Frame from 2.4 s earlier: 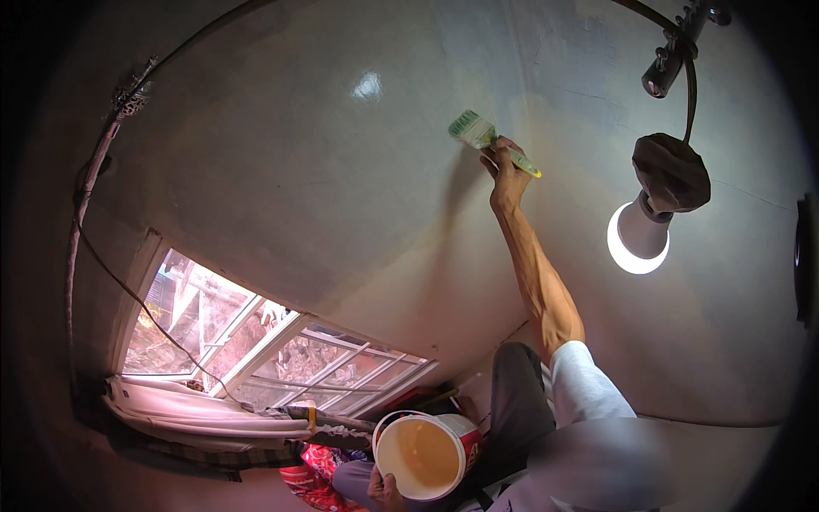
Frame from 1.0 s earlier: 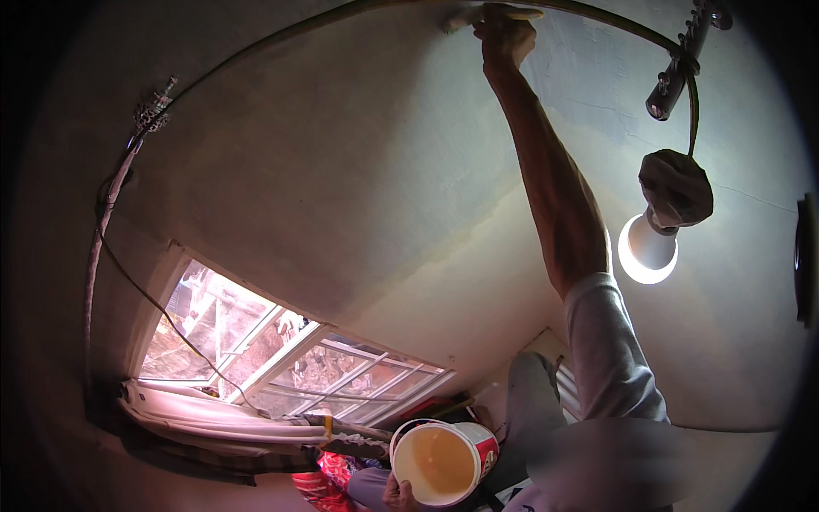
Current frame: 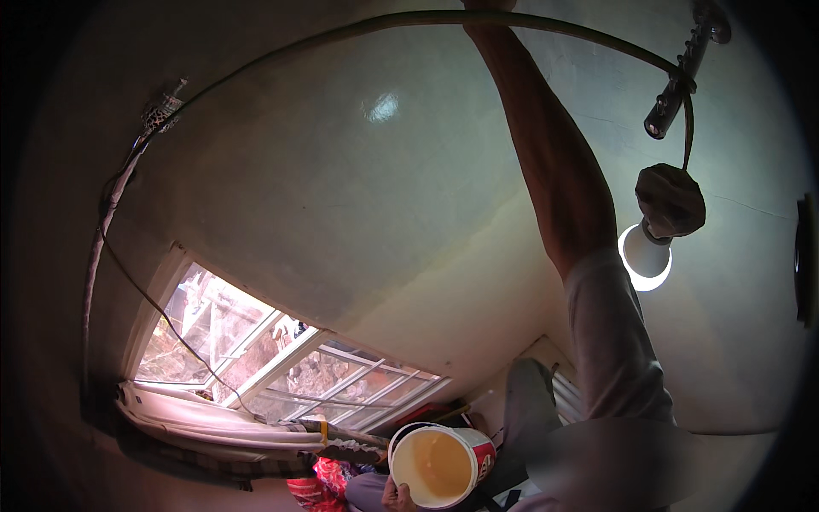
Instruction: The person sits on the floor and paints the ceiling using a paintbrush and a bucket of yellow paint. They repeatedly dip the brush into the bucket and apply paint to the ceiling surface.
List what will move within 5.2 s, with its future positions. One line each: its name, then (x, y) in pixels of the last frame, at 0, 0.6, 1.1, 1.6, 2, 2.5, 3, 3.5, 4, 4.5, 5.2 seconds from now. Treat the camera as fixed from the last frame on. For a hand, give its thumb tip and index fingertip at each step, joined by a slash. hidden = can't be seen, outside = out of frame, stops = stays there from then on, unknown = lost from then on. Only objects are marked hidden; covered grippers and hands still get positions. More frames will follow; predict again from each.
green and yellow paintbrush: hidden hidden (502, 101) (517, 151) (492, 90) (522, 207) (529, 151) (538, 181) (530, 128) (534, 198) (538, 163)
right hand: outside (474, 5)/(477, 14) (513, 100)/(510, 96) (517, 147)/(514, 146) (497, 88)/(497, 84) (526, 204)/(527, 202) (530, 150)/(529, 147) (545, 180)/(545, 178) (533, 129)/(532, 124) (539, 198)/(540, 195) (547, 166)/(546, 161)

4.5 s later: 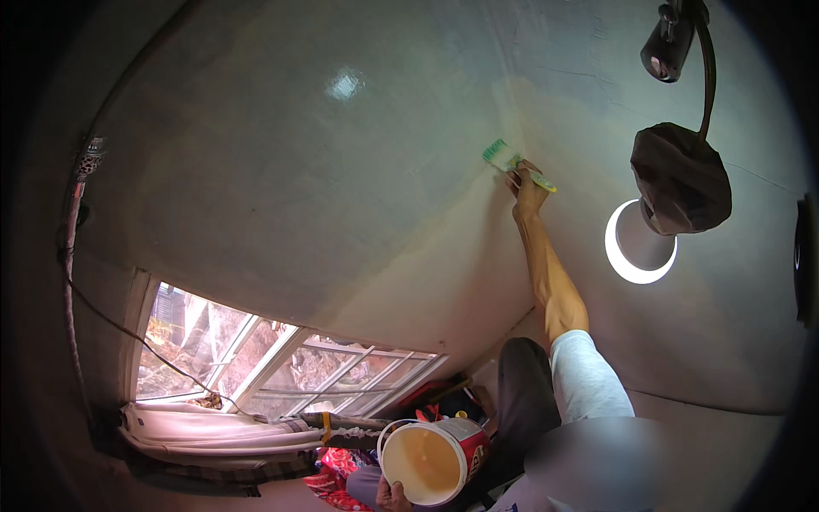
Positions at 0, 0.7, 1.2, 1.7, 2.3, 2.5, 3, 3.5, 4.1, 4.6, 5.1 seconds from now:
green and yellow paintbrush: (516, 165) (517, 126) (528, 149) (518, 102) (518, 70) (514, 55) (533, 110) (505, 53) (500, 84) (492, 86) (501, 86)
right hand: (521, 165)/(523, 161) (527, 129)/(526, 124) (527, 149)/(528, 143) (535, 101)/(535, 97) (514, 66)/(515, 62) (525, 55)/(523, 51) (535, 101)/(538, 102) (515, 56)/(513, 53) (502, 75)/(502, 75) (501, 84)/(501, 80) (495, 78)/(496, 79)

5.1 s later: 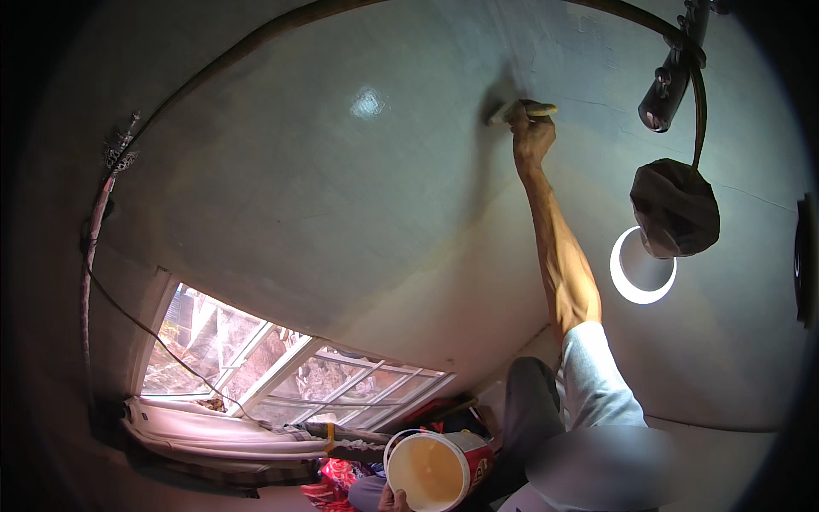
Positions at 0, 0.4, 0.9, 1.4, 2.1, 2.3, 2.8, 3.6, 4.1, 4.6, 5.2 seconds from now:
green and yellow paintbrush: (522, 111) (499, 61) (534, 154) (512, 98) (530, 180) (512, 141) (533, 246) (588, 351) (619, 347) (605, 423) hidden
white paint bucket with red label: (436, 470) (436, 469) (437, 470) (436, 471) (439, 467) (438, 471) (441, 466) (437, 456) (422, 441) (436, 423) (460, 417)
left hand: (400, 492)/(393, 485) (399, 486)/(395, 478) (402, 488)/(397, 478) (401, 487)/(396, 478) (401, 489)/(399, 479) (401, 490)/(401, 478) (405, 490)/(395, 479) (404, 481)/(399, 464) (391, 470)/(385, 454) (409, 456)/(399, 439) (434, 448)/(425, 432)
right hand: (516, 104)/(517, 104) (516, 53)/(514, 51) (543, 143)/(541, 143) (535, 93)/(533, 88) (526, 177)/(527, 172) (522, 149)/(521, 141) (540, 246)/(541, 242) (601, 353)/(595, 345) (632, 340)/(620, 342) (592, 437)/(599, 429) unknown

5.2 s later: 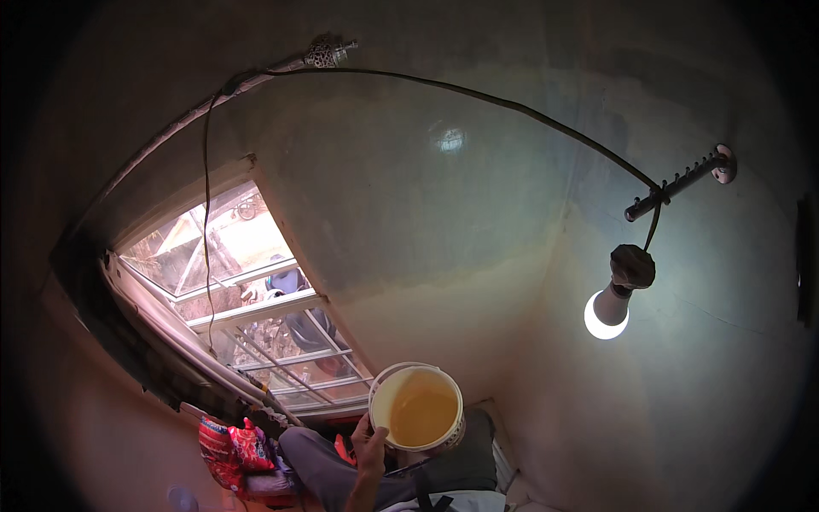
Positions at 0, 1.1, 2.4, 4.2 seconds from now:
white paint bucket with red label: (417, 408) (442, 391) (476, 384) (503, 359)
left hand: (384, 427)/(381, 411) (407, 411)/(405, 392) (439, 399)/(441, 380) (453, 368)/(457, 352)

